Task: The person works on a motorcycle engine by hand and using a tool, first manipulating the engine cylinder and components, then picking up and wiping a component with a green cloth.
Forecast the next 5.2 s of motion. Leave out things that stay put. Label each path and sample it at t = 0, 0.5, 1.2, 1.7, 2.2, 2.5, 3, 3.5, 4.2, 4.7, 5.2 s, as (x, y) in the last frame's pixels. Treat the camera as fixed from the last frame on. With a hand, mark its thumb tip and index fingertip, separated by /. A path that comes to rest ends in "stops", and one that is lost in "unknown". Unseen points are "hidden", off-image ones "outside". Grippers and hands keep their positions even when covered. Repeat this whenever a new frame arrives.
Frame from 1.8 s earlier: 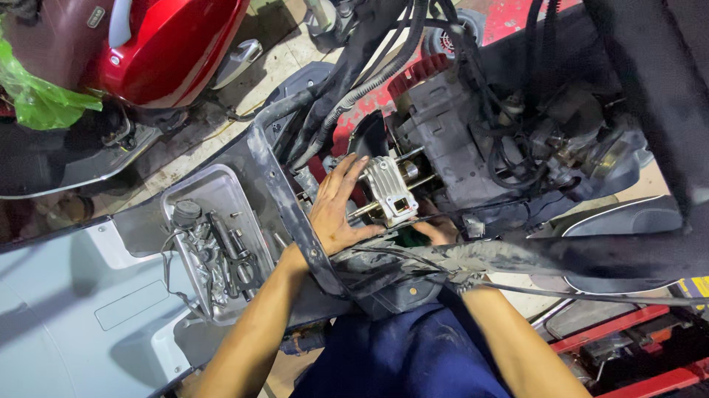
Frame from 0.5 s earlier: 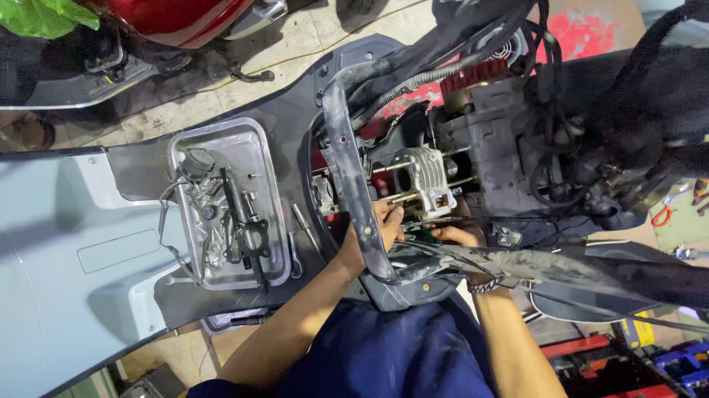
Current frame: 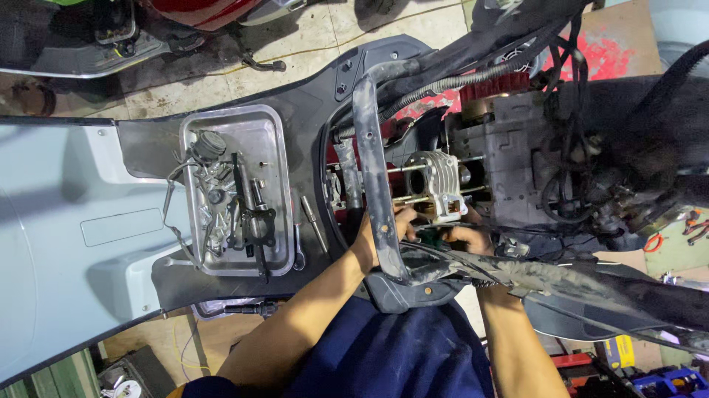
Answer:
left hand: (414, 212)/(414, 213) (420, 206)/(425, 208) (423, 205)/(424, 205) (419, 210)/(427, 213) (419, 206)/(417, 199) (416, 209)/(415, 198) (424, 211)/(427, 216) (424, 210)/(430, 206) (421, 208)/(421, 201) (429, 206)/(427, 216) (422, 206)/(422, 214)
right hand: (446, 238)/(443, 226) (443, 238)/(446, 208) (446, 233)/(452, 205) (438, 249)/(448, 241) (439, 243)/(445, 233) (448, 234)/(449, 213) (446, 251)/(446, 244) (447, 243)/(443, 223) (450, 235)/(443, 225) (448, 241)/(445, 238) (445, 225)/(435, 217)

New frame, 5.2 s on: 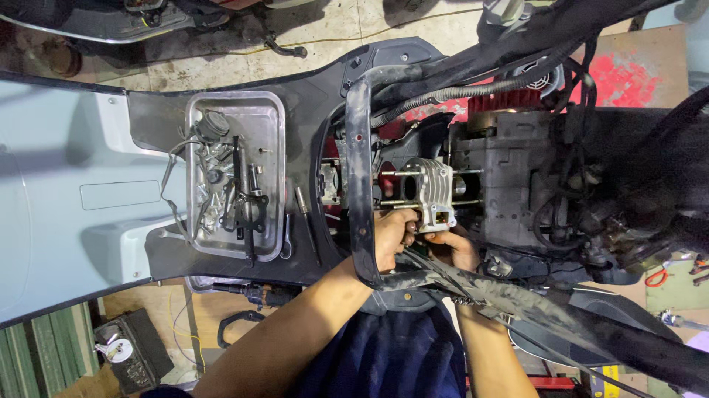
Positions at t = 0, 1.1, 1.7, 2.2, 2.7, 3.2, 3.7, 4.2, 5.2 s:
silver finned engine cylinder: (431, 193) (431, 193) (430, 196) (430, 199) (423, 203) (423, 203) (405, 202) stops
long black cam chain guide: (238, 184) (238, 184) (238, 184) (238, 184) (238, 184) (238, 184) (238, 184) (238, 185) (179, 147)
left hand: (414, 212)/(413, 220) (370, 194)/(384, 195) (371, 178)/(385, 186) (379, 183)/(385, 186) (380, 212)/(378, 210) (374, 225)/(376, 212) (374, 226)/(371, 209) (224, 154)/(217, 152) (149, 137)/(147, 124)
right hand: (435, 235)/(427, 224) (439, 238)/(436, 221) (448, 236)/(439, 241) (452, 238)/(440, 229) (463, 254)/(450, 254) (434, 270)/(439, 248) (397, 219)/(392, 199) (387, 227)/(386, 192) (388, 228)/(395, 200)

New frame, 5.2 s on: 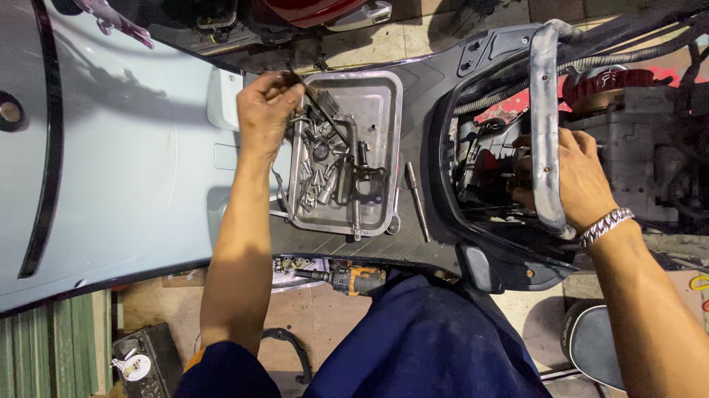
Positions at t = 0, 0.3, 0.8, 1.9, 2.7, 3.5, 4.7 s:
long black cam chain guide: (318, 108) (314, 103) (376, 144) (418, 187) (425, 179) (419, 170) (382, 185)
left hand: (304, 90)/(300, 80) (285, 89)/(280, 83) (335, 122)/(342, 118) (388, 144)/(386, 145) (395, 155)/(393, 146) (416, 147)/(410, 148) (355, 208)/(352, 201)

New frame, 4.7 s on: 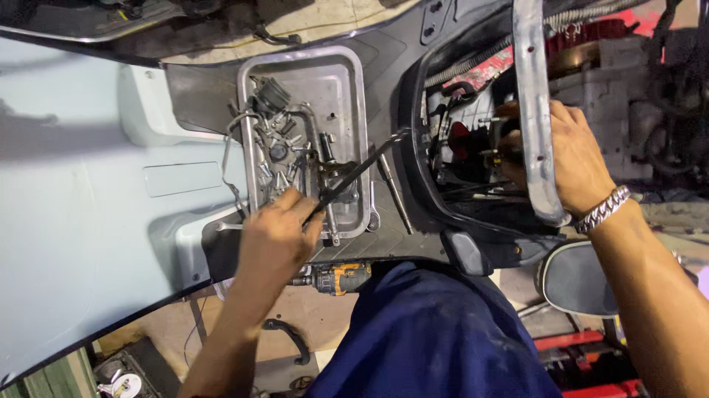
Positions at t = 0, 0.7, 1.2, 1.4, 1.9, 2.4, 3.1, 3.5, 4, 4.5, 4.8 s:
silver finned engine cylinder: (515, 146) (527, 138) (524, 144) (524, 144) (524, 143) (523, 141) (522, 142) (524, 141) (525, 142) (544, 135) (556, 131)
long black cam chain guide: (349, 179) (462, 152) (477, 160) hidden hidden hidden hidden hidden hidden hidden hidden
left hand: (322, 215)/(318, 205) (429, 148)/(425, 150) (451, 144)/(446, 146) (447, 143)/(444, 148) (456, 149)/(454, 150) (482, 144)/(480, 144) (462, 151)/(470, 144) (464, 163)/(475, 144) (463, 165)/(477, 146) (440, 157)/(435, 154) (441, 177)/(443, 171)
right hand: (509, 166)/(510, 144) (512, 164)/(507, 137) (513, 167)/(511, 142) (510, 166)/(513, 141) (511, 168)/(510, 137) (512, 166)/(509, 135) (510, 168)/(513, 138) (512, 167)/(517, 141) (514, 168)/(515, 140) (518, 150)/(516, 134) (508, 164)/(505, 154)

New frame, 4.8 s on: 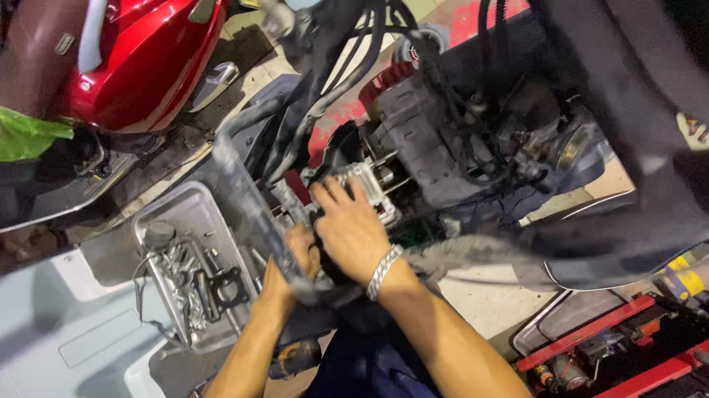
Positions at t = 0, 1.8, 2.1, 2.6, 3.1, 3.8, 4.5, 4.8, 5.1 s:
left hand: (314, 251)/(315, 244) (352, 205)/(348, 207) (352, 195)/(351, 199) (352, 201)/(346, 200) (342, 195)/(337, 194) (338, 212)/(338, 205) (334, 233)/(335, 220) (334, 237)/(333, 221) (336, 241)/(330, 225)
right hand: (324, 239)/(328, 227) (400, 183)/(403, 175) (374, 204)/(385, 186) (374, 202)/(383, 180) (371, 205)/(381, 183) (363, 214)/(370, 188) (343, 222)/(345, 199) (332, 238)/(329, 217) (347, 336)/(340, 303)

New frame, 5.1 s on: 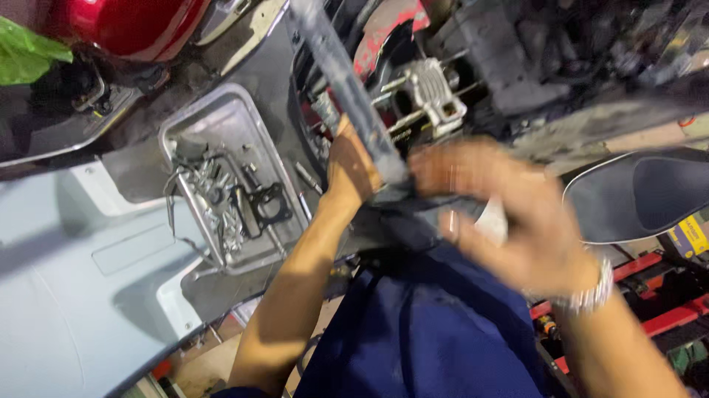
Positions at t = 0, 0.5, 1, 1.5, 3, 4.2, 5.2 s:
silver finned engine cylinder: (434, 96) (425, 99) (417, 101) (414, 102) (424, 82) (407, 78) (432, 62)
left hand: (397, 146)/(389, 128) (395, 157)/(381, 143) (388, 155)/(374, 138) (386, 162)/(377, 149) (405, 132)/(401, 116) (396, 110)/(388, 116) (432, 85)/(416, 91)
right hand: (446, 219)/(436, 181) (453, 123)/(430, 83) (432, 151)/(381, 81) (433, 153)/(378, 79) (448, 125)/(434, 92) (426, 128)/(419, 123) (420, 129)/(418, 126)

